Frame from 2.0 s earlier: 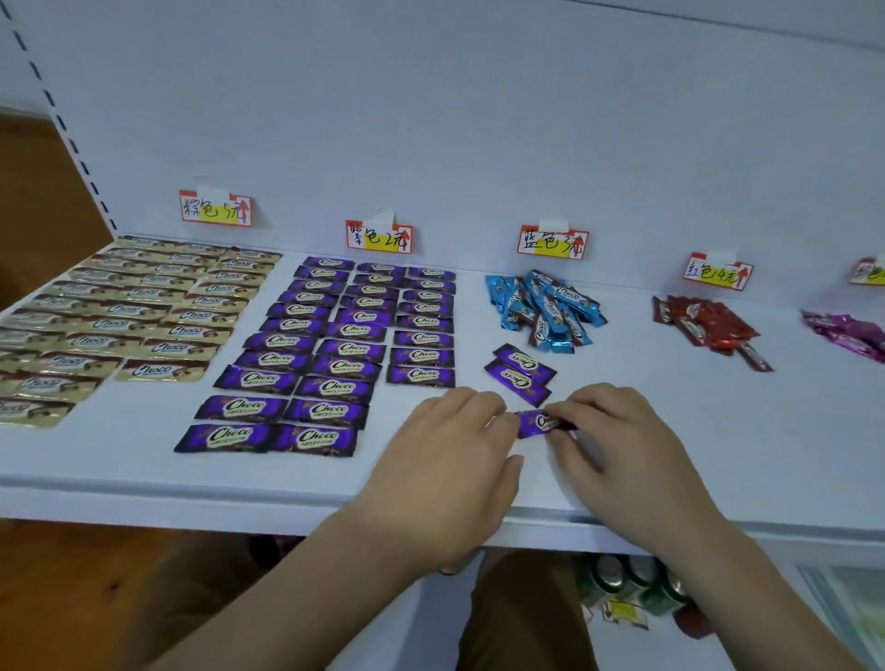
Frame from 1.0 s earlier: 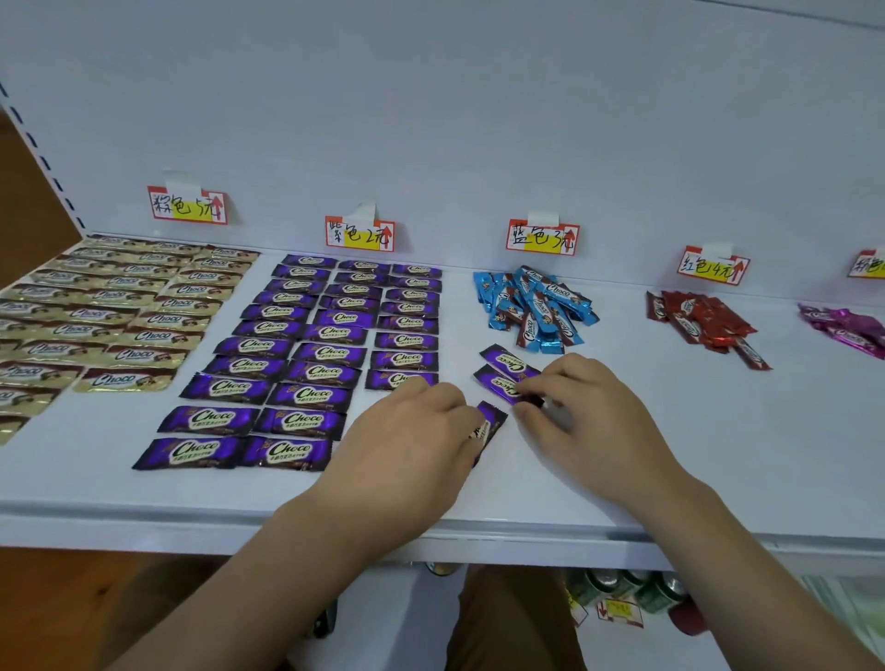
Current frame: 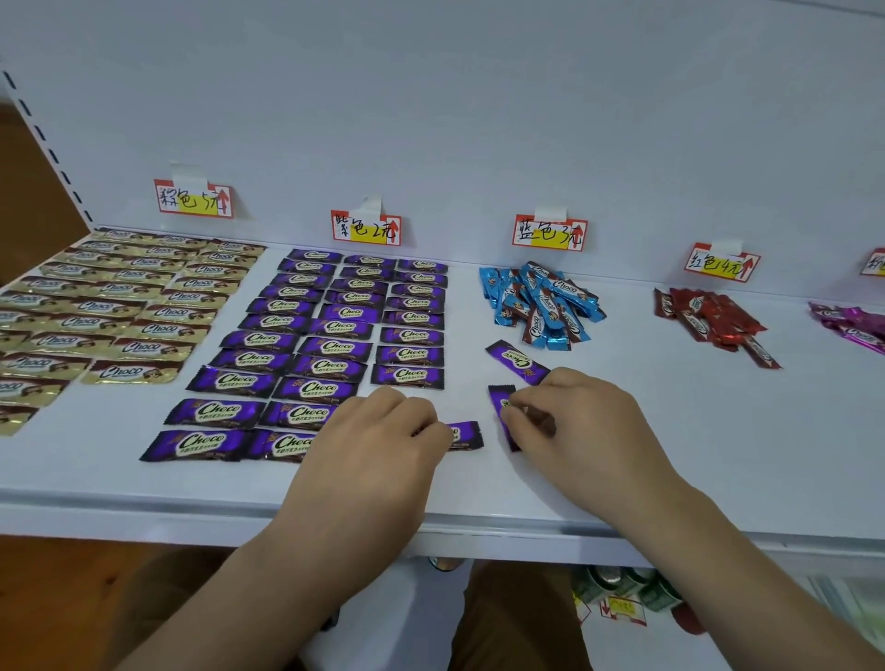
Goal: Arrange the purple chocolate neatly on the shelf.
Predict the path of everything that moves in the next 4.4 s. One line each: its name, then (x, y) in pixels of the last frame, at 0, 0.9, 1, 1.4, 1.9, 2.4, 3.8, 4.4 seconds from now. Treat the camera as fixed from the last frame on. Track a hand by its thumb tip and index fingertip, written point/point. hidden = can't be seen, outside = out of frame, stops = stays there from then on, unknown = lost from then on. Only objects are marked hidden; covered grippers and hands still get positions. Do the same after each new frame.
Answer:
purple Choco packet: (458, 436) (419, 446) (411, 446) (396, 434) (399, 424) stops
purple Choco packet: (505, 415) (446, 410) (422, 409) (398, 401) stops
purple Choco packet: (517, 361) (517, 361) (517, 361) (517, 361) (517, 361) (509, 360) (385, 458) (388, 454)
left hand: (412, 463)/(436, 446) (409, 486)/(411, 463) (403, 484)/(404, 462) (392, 484)/(387, 449) (393, 471)/(392, 433) (470, 531)/(469, 473) (338, 564)/(340, 494) (360, 550)/(355, 495)
right hand: (508, 403)/(503, 395) (479, 420)/(456, 407) (454, 419)/(434, 407) (416, 432)/(411, 396) (424, 435)/(422, 395) (514, 407)/(516, 367) (392, 515)/(401, 460) (447, 489)/(455, 433)

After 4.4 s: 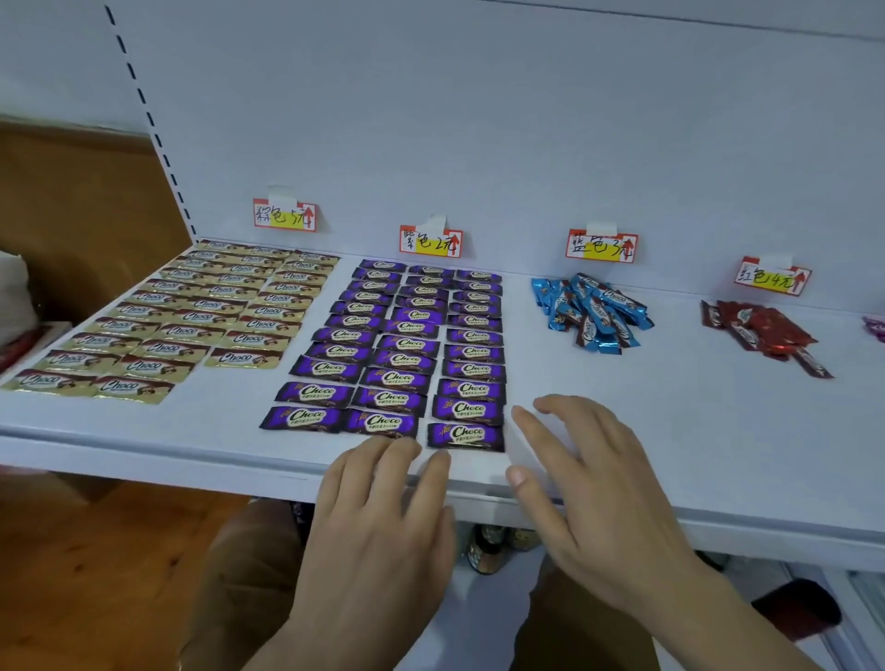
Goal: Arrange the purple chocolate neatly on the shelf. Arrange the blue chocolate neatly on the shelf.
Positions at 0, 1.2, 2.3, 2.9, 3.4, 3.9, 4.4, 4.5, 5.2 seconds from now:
pile of blue Choco packets: (590, 310) (625, 374) (733, 423) (737, 434) stops
blue Choco packet: hidden hidden hidden (720, 392) (643, 371) (603, 340) (584, 313) (580, 309) (550, 286)
blue Choco packet: hidden hidden hidden (758, 353) (723, 333) (643, 333) (616, 319) (619, 318) (592, 289)
left hand: (439, 515)/(432, 470) (619, 338)/(599, 332) (719, 389)/(692, 386) (740, 404)/(691, 412) (631, 357)/(625, 375) (582, 325)/(581, 317) (586, 326)/(569, 313) (584, 325)/(567, 314) (564, 306)/(543, 286)
right hand: (519, 464)/(519, 421) (631, 359)/(611, 325) (796, 423)/(740, 378) (778, 356)/(758, 348) (725, 346)/(709, 298) (644, 319)/(625, 293) (647, 326)/(617, 322) (642, 328)/(627, 332) (594, 309)/(589, 299)

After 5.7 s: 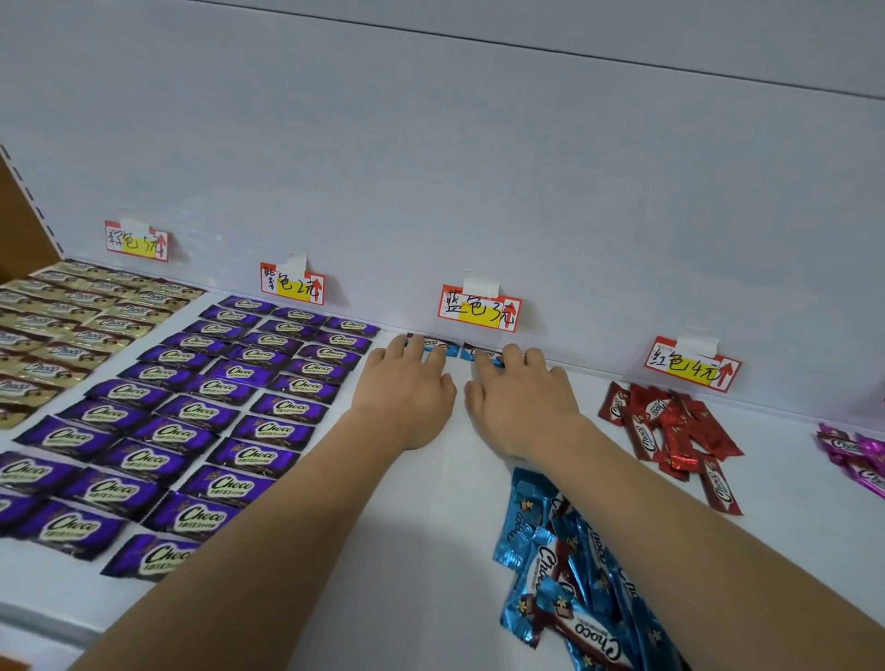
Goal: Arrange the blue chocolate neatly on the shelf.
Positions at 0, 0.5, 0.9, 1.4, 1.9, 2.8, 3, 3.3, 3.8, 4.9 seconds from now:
blue Choco packet: hidden (525, 577) (525, 577) (510, 578) (480, 525) (439, 442) (430, 409) (428, 384) (429, 363) (426, 361)
blue Choco packet: hidden hidden hidden (569, 519) (547, 466) (498, 438) (488, 411) (486, 395) (479, 370) (484, 371)
left hand: (446, 373)/(438, 346) (495, 417)/(476, 432) (534, 515)/(496, 520) (537, 575)/(495, 552) (480, 509)/(461, 527) (449, 465)/(444, 426) (452, 437)/(434, 389) (446, 417)/(436, 383) (441, 383)/(434, 358) (483, 418)/(471, 422)
right hand: (474, 383)/(485, 358) (551, 419)/(545, 396) (561, 569)/(542, 482) (559, 548)/(542, 499) (555, 489)/(558, 485) (509, 461)/(504, 445) (490, 441)/(495, 413) (474, 428)/(485, 404) (462, 402)/(481, 380) (535, 419)/(532, 400)

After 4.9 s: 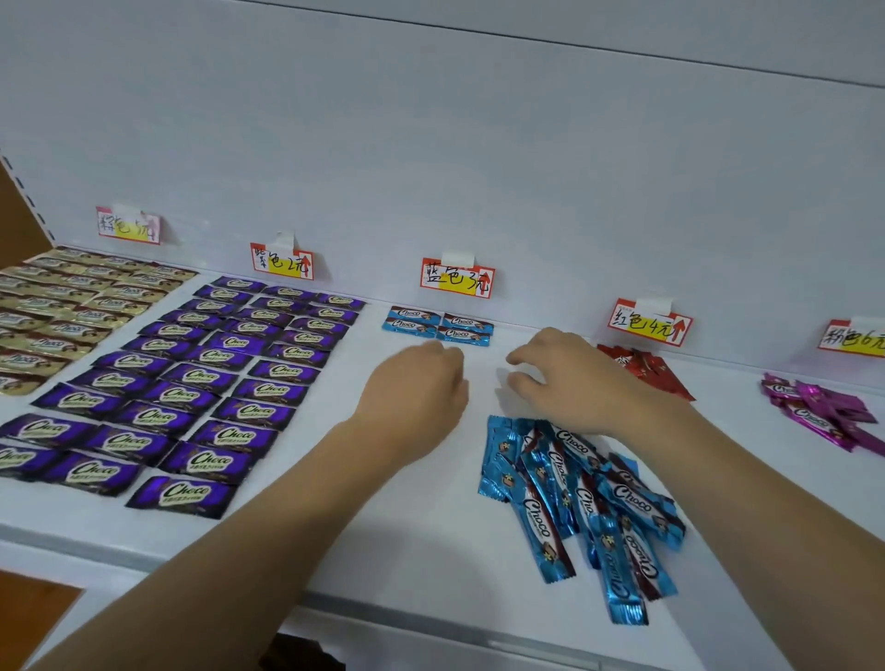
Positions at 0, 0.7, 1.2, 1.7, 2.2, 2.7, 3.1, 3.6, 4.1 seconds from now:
blue Choco packet: hidden (490, 468) (445, 465) (447, 462) (414, 410) (410, 371) (410, 350) stops
blue Choco packet: hidden hidden (496, 476) (474, 438) (472, 396) (461, 373) (459, 353) stops
left hand: (463, 375)/(452, 380) (480, 440)/(467, 438) (388, 429)/(421, 437) (468, 486)/(456, 437) (389, 418)/(425, 376) (418, 393)/(401, 377) (417, 369)/(410, 349) (422, 366)/(412, 341) (421, 367)/(412, 338)
right hand: (510, 374)/(508, 361) (525, 528)/(505, 447) (499, 501)/(480, 446) (482, 441)/(491, 447) (485, 376)/(473, 375) (450, 400)/(460, 382) (441, 379)/(457, 362) (438, 377)/(455, 356) (437, 378)/(456, 351)

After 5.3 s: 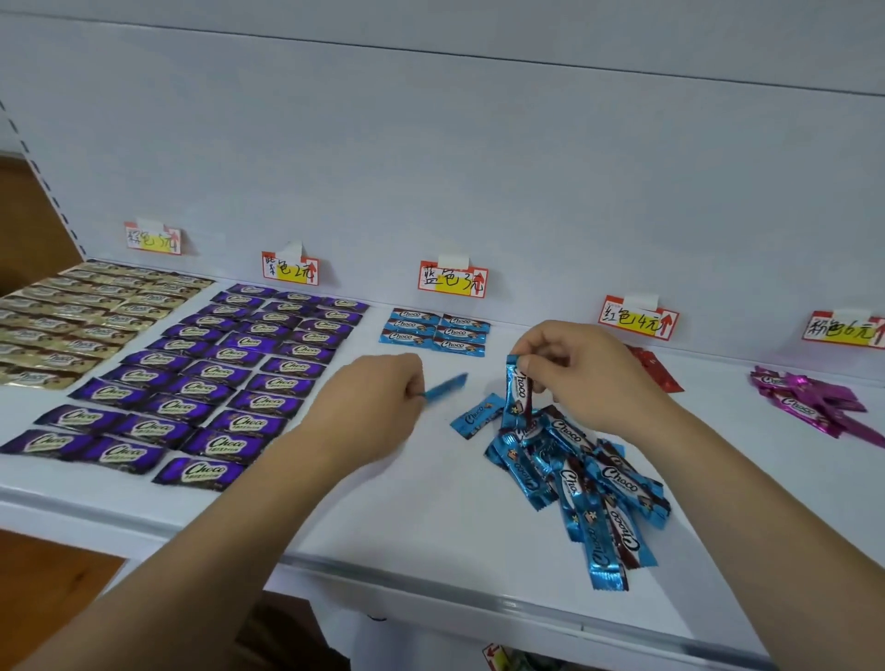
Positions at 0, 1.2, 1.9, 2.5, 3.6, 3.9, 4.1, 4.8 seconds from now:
blue Choco packet: (442, 389) (402, 372) (405, 355) stops
blue Choco packet: (519, 390) (450, 378) (451, 361) stops
blue Choco packet: (478, 415) (478, 415) (478, 415) (478, 415) (420, 409) (417, 406) (406, 398) (409, 389)
blue Choco packet: hidden hidden hidden hidden (509, 443) (500, 420) (467, 383) (451, 391)
left hand: (420, 393)/(417, 398) (415, 389)/(402, 379) (417, 378)/(407, 358) (417, 377)/(403, 344) (399, 387)/(415, 390) (418, 402)/(420, 397) (404, 390)/(413, 382) (400, 393)/(406, 370)
right hand: (519, 361)/(512, 363) (437, 401)/(451, 388) (432, 384)/(451, 365) (460, 363)/(472, 344) (499, 430)/(499, 427) (499, 388)/(499, 388) (486, 389)/(477, 385) (481, 395)/(461, 397)

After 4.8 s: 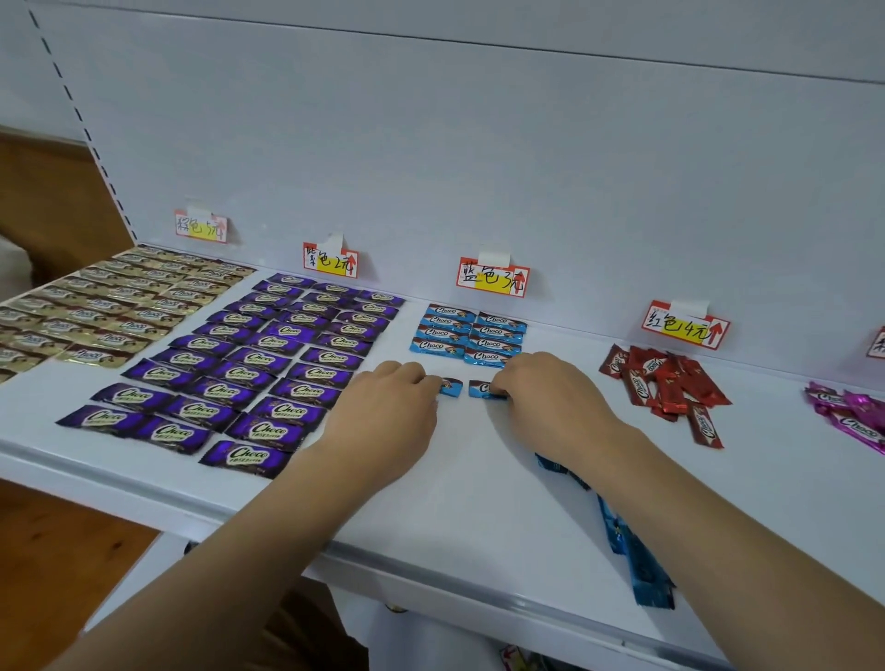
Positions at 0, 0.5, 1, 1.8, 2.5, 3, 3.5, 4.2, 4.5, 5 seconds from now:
blue Choco packet: (445, 386) (438, 365) (436, 363) stops
blue Choco packet: (487, 390) (483, 372) stops
blue Choco packet: hidden hidden hidden (551, 428) (491, 416) (466, 433) (440, 441) (431, 419) (429, 408) (430, 380)
blue Choco packet: hidden hidden hidden hidden (556, 431) (548, 399) (479, 411) (475, 415) (470, 422) (475, 392)
left hand: (437, 390)/(442, 367) (444, 384)/(433, 371) (447, 385)/(435, 366) (569, 441)/(554, 429) (484, 418)/(495, 413) (450, 405)/(457, 410) (442, 415)/(408, 434) (430, 412)/(421, 396) (427, 412)/(427, 395) (435, 396)/(429, 379)
right hand: (518, 396)/(496, 397) (480, 388)/(484, 381) (478, 391)/(485, 375) (592, 426)/(583, 390) (531, 450)/(514, 423) (547, 388)/(521, 366) (500, 398)/(477, 392) (498, 390)/(489, 402) (495, 423)/(478, 426) (472, 412)/(481, 400)

